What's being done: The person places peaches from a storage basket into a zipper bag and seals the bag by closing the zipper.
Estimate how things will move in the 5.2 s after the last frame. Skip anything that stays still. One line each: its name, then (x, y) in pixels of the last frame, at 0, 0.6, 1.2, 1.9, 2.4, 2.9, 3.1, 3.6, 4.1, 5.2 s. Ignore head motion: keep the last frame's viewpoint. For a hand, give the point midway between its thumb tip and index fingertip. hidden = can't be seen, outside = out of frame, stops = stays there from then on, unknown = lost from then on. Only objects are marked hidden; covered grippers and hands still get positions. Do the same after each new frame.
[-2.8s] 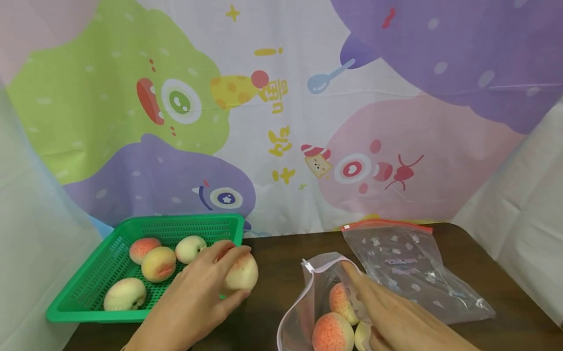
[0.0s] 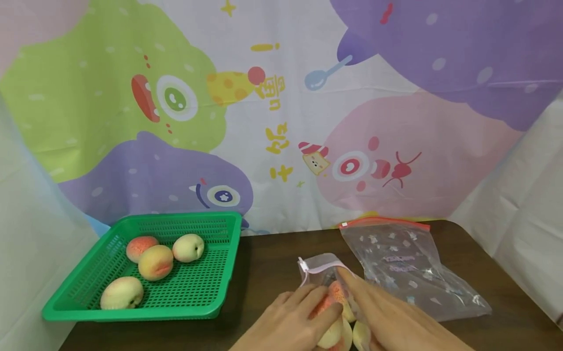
pale yellow peach with red blush: (325, 322) (321, 320) (324, 317) (317, 301) (313, 310) (313, 310) (313, 310) (280, 324) (301, 334) hidden
clear bag with pink zipper: (330, 302) (331, 304) (336, 304) (346, 304) (342, 307) (339, 310) (340, 312) (314, 305) (327, 298) (344, 289)
left hand: (335, 318) (326, 309) (311, 304) (318, 317) (294, 278) (286, 280) (279, 272) (244, 254) (250, 267) (247, 273)
right hand: (332, 295) (330, 298) (343, 282) (356, 261) (350, 272) (352, 329) (372, 340) (380, 286) (379, 241) (251, 272)

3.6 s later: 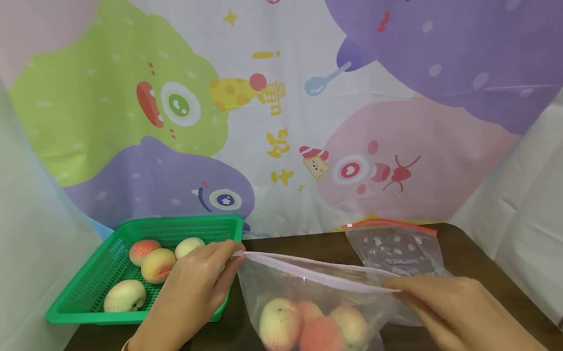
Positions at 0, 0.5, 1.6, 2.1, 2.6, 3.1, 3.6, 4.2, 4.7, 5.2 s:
pale yellow peach with red blush: (281, 325) (302, 335) hidden (291, 337) (294, 338) (297, 339) (299, 338) stops
clear bag with pink zipper: (315, 306) (327, 300) (345, 290) (342, 294) (341, 298) (343, 298) (340, 299) stops
left hand: (245, 256) (251, 269) (248, 275) (254, 279) (252, 286) stops
right hand: (380, 288) (379, 243) (253, 273) (262, 265) (263, 269) (267, 271) (268, 270) (272, 269) (275, 268) (278, 267)

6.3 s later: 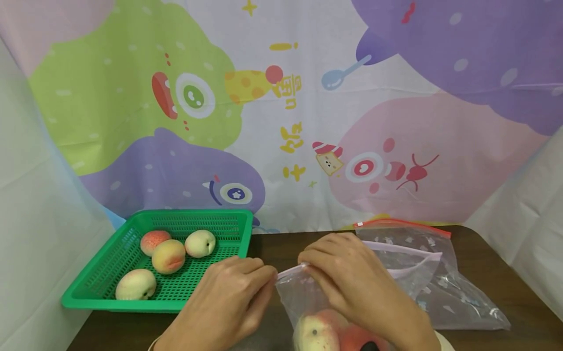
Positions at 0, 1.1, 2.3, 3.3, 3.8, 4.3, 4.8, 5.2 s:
left hand: (268, 282) (271, 279) (266, 280) (262, 279) (264, 278) (259, 278) stops
right hand: (298, 261) (301, 261) (308, 259) (313, 256) (317, 253) (320, 252) (323, 252) (325, 251)

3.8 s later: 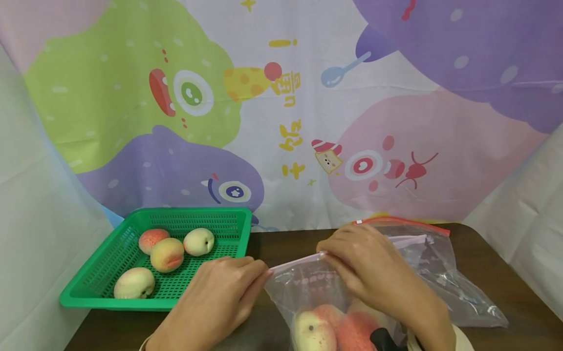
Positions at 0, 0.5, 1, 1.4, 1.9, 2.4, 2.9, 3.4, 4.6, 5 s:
right hand: (316, 252) (319, 251) (322, 250) (324, 250) (327, 250) (328, 248) (333, 249) (335, 247) (341, 243) (343, 243)

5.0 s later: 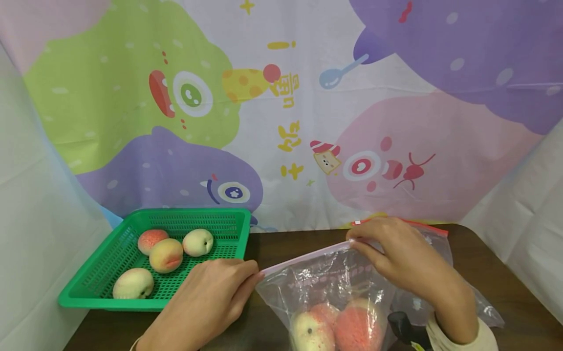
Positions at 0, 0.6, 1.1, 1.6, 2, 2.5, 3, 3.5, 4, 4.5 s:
right hand: (341, 243) (345, 241) (346, 240) (349, 234) (352, 232) (356, 231) (359, 229) (364, 228) (372, 229) (382, 226)

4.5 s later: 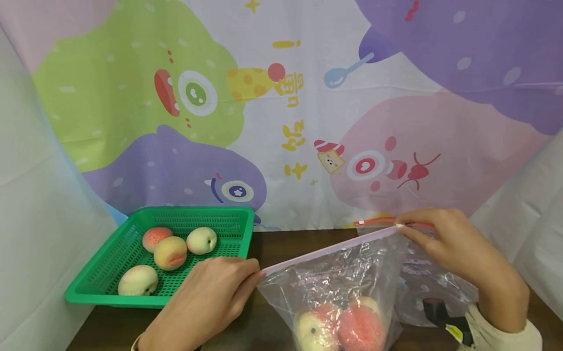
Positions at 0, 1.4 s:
pale yellow peach with red blush: (318, 333) (280, 285)
clear bag with pink zipper: (337, 293) (305, 258)
left hand: (252, 278) (232, 224)
right hand: (386, 226) (353, 202)

